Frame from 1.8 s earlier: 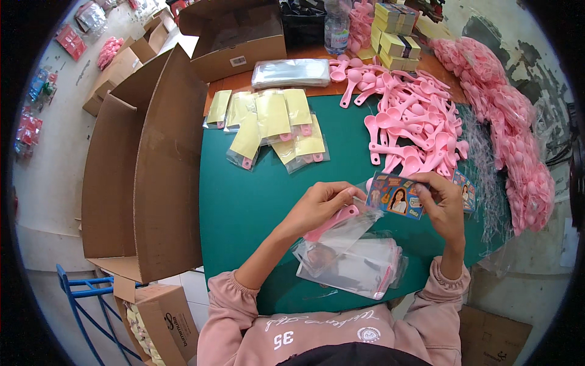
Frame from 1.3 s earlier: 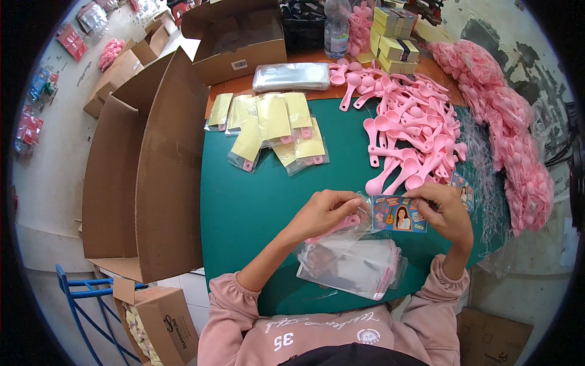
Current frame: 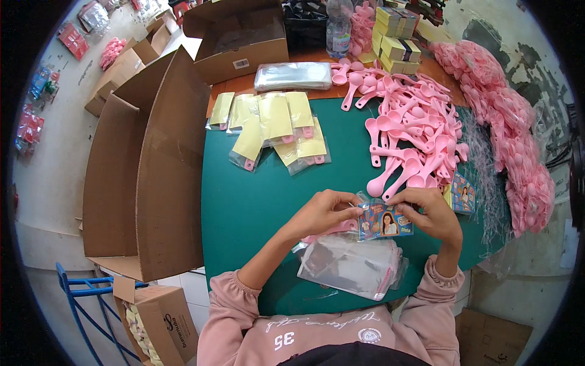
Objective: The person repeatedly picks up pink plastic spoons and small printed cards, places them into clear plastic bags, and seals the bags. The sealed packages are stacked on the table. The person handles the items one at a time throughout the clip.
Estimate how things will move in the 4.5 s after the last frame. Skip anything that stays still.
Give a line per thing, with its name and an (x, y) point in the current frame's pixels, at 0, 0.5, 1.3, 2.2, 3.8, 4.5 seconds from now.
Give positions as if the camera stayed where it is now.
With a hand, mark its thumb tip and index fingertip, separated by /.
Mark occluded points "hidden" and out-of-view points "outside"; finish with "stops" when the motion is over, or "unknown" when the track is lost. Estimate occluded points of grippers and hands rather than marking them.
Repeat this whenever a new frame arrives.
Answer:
printed card with yellow back: (385, 221) (379, 225) (362, 211) (362, 214) (348, 205) (329, 193)
pink plastic spoon: (331, 230) (328, 234) (316, 229) (322, 231) (330, 218) (322, 208)
clear plastic bag: (340, 228) (337, 229) (336, 223) (339, 223) (341, 211) (329, 199)
left hand: (360, 213)/(359, 212) (359, 217)/(357, 213) (353, 200)/(351, 202) (356, 200)/(358, 192) (341, 200)/(324, 185) (314, 197)/(312, 192)
right hand: (401, 207)/(392, 201) (393, 210)/(385, 204) (430, 154)/(424, 147) (376, 204)/(379, 195) (360, 205)/(354, 200) (370, 184)/(365, 186)

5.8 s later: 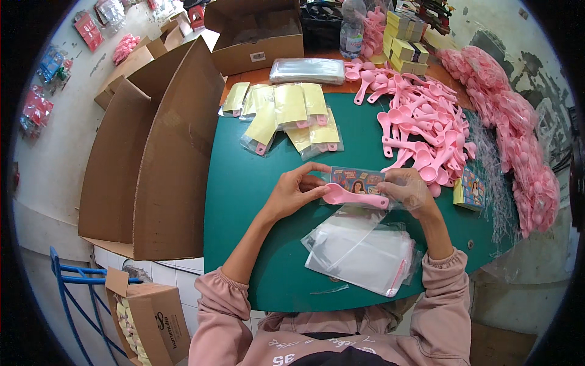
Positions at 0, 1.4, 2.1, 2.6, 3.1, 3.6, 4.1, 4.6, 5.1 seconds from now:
printed card with yellow back: (356, 182) (349, 156) (352, 160) (351, 160) (353, 159) (354, 155) (352, 154) stops
pink plastic spoon: (355, 197) (353, 182) hidden hidden (355, 187) (358, 178) (354, 177) stops
clear plastic bag: (358, 188) (348, 166) (351, 167) (350, 165) (351, 168) (353, 163) (350, 162) stops
left hand: (327, 190)/(326, 172) (337, 186)/(337, 167) (335, 194)/(336, 163) (335, 195)/(329, 159) (338, 190)/(344, 176) (337, 185)/(345, 179) (331, 180)/(339, 174) stops
right hand: (380, 189)/(385, 190) (400, 196)/(405, 192) (341, 213)/(342, 206) (341, 213)/(343, 207) (428, 169)/(430, 165) (364, 204)/(365, 178) (396, 209)/(397, 199) (367, 219)/(362, 212) (366, 215)/(378, 204)

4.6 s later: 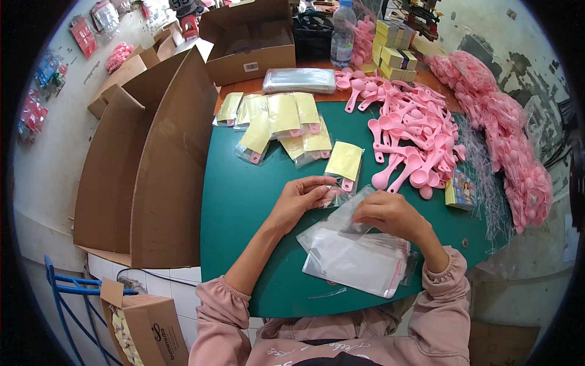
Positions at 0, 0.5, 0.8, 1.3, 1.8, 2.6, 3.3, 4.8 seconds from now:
printed card with yellow back: (345, 160) (342, 161) (343, 161) (341, 161) (348, 168) (345, 172) (346, 170) (288, 104)
pink plastic spoon: (347, 183) (346, 183) (347, 183) (345, 182) (352, 190) (348, 199) (352, 197) (293, 133)
clear plastic bag: (343, 168) (341, 169) (341, 169) (340, 168) (346, 182) (345, 180) (345, 177) (287, 110)
left hand: (325, 187)/(334, 181) (322, 187)/(330, 181) (324, 187)/(332, 180) (321, 186)/(329, 180) (328, 203)/(332, 187) (331, 201)/(326, 200) (333, 201)/(327, 199) (294, 149)/(285, 128)
right hand: (362, 222)/(357, 216) (361, 219)/(372, 208) (393, 215)/(393, 210) (367, 197)/(370, 164) (361, 205)/(365, 195) (355, 211)/(358, 198) (360, 198)/(360, 201) (397, 173)/(389, 164)

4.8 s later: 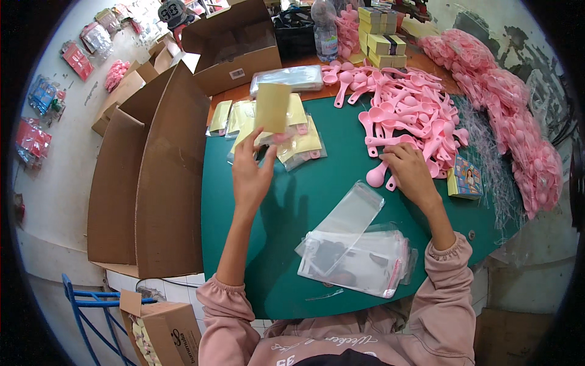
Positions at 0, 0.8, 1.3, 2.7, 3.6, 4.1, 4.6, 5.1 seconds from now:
pink plastic spoon: (382, 170) (387, 172) (382, 168) (323, 207) (322, 219) (319, 218) (319, 220) (338, 226)
clear plastic bag: (346, 222) (342, 228) (327, 209) (329, 199) (319, 213) (313, 215) (317, 215) (333, 223)
printed card with yellow back: (468, 177) (468, 177) (468, 177) (471, 177) (438, 153) (425, 147) (387, 187) (360, 202)
left hand: (282, 152)/(271, 133) (351, 206)/(353, 193) (345, 187)/(339, 181) (336, 159)/(354, 174) (352, 177)/(365, 189) (351, 176)/(364, 189) (352, 181)/(356, 192) (351, 199)/(351, 175)
right hand: (394, 166)/(385, 156) (404, 155)/(401, 142) (400, 153)/(401, 146) (479, 166)/(490, 169) (459, 148)/(457, 143) (437, 150)/(437, 146) (403, 177)/(404, 172) (372, 199)/(379, 196)

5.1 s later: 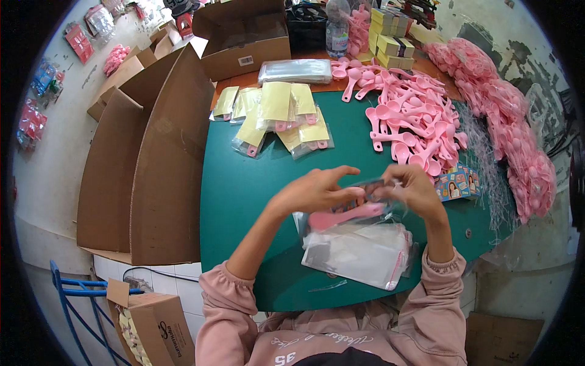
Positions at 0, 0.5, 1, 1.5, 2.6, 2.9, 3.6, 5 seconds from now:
pink plastic spoon: (346, 216) (366, 167) hidden hidden hidden (361, 171) (356, 166) (316, 159)
clear plastic bag: (352, 207) (374, 161) (350, 166) (349, 164) (349, 154) (349, 155) (346, 147) (322, 142)
printed card with yellow back: (364, 195) (367, 154) (348, 155) (348, 155) (349, 146) (349, 149) (346, 141) (323, 137)
left hand: (358, 190)/(357, 168) (336, 165)/(334, 151) (344, 179)/(332, 153) (344, 183)/(328, 149) (343, 172)/(337, 150) (335, 169)/(338, 154) (334, 171)/(330, 169) (300, 156)/(306, 142)
right hand: (377, 192)/(385, 189) (385, 166)/(387, 163) (363, 211)/(358, 192) (351, 212)/(353, 200) (366, 194)/(364, 168) (365, 180)/(369, 173) (365, 171)/(365, 169) (387, 178)/(378, 167)

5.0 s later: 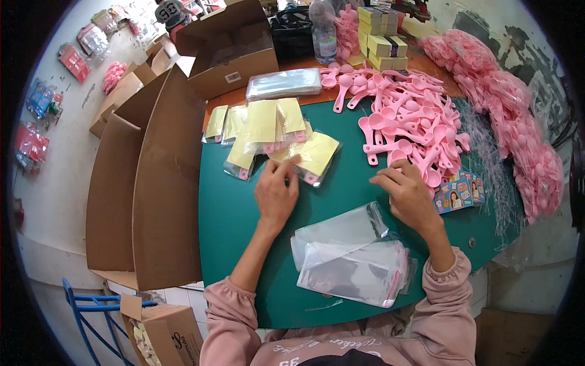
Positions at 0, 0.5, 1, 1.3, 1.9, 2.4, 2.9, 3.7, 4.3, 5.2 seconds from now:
pink plastic spoon: hidden (396, 171) (388, 197) (390, 198) (396, 178) (395, 190) (390, 192) (336, 225) (333, 221) (336, 229)
clear plastic bag: (340, 231) (350, 230) (360, 220) (348, 213) (352, 222) (352, 222) (352, 223) (356, 214) (351, 208) (347, 221)
printed card with yellow back: (453, 197) (453, 197) (453, 197) (453, 197) (453, 197) (453, 197) (453, 197) (453, 197) (461, 178) (395, 210)
left hand: (295, 174)/(300, 160) (356, 222)/(358, 202) (353, 216)/(352, 208) (347, 198)/(351, 179) (351, 203)/(348, 187) (358, 209)/(356, 191) (359, 215)/(358, 198) (357, 193)/(370, 201) (351, 189)/(363, 193) (360, 204)/(366, 210)
right hand: (386, 192)/(376, 181) (397, 182)/(389, 172) (397, 175)/(399, 170) (399, 175)/(402, 171) (425, 168)/(428, 162) (422, 172)/(431, 165) (415, 174)/(426, 169) (400, 227)/(371, 207) (466, 180)/(473, 170) (411, 204)/(413, 197)

